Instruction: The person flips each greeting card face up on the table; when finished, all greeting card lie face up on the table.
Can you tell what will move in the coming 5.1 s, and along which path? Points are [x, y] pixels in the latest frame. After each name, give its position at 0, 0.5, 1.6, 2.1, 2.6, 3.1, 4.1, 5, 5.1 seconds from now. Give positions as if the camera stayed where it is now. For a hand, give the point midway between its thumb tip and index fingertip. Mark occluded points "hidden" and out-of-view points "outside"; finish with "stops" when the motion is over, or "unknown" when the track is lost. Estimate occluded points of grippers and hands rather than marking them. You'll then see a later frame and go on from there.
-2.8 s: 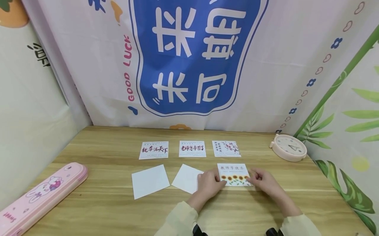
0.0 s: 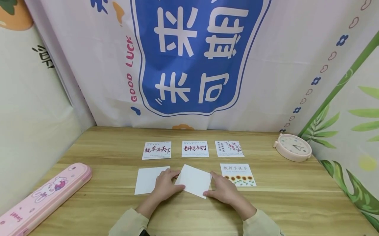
beige greeting card: [194, 181] [193, 179] [198, 172] [196, 171] [196, 170] [196, 172] [196, 174] stops
left hand: [177, 179] [174, 175] [176, 170] [176, 168] [175, 169] [181, 180] [180, 183] [180, 180] [179, 179]
right hand: [203, 182] [202, 180] [208, 170] [207, 170] [207, 170] [203, 176] stops

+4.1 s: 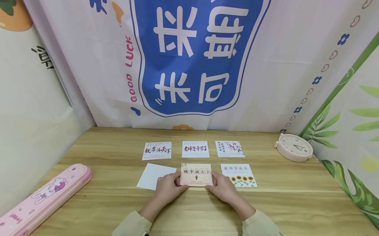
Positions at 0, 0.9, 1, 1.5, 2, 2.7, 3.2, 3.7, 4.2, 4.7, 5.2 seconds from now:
left hand: [180, 184] [180, 181] [179, 180] [151, 164] [138, 168] [140, 173] [137, 173] [136, 168] [133, 165] [132, 170] [137, 178]
right hand: [203, 178] [204, 177] [203, 176] [187, 165] [163, 174] [163, 177] [165, 176] [163, 174] [162, 170] [163, 170] [158, 179]

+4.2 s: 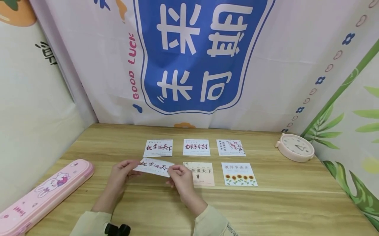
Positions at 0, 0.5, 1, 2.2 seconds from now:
left hand: [135, 162] [133, 166] [138, 174] [139, 176]
right hand: [164, 168] [164, 167] [159, 176] [160, 179]

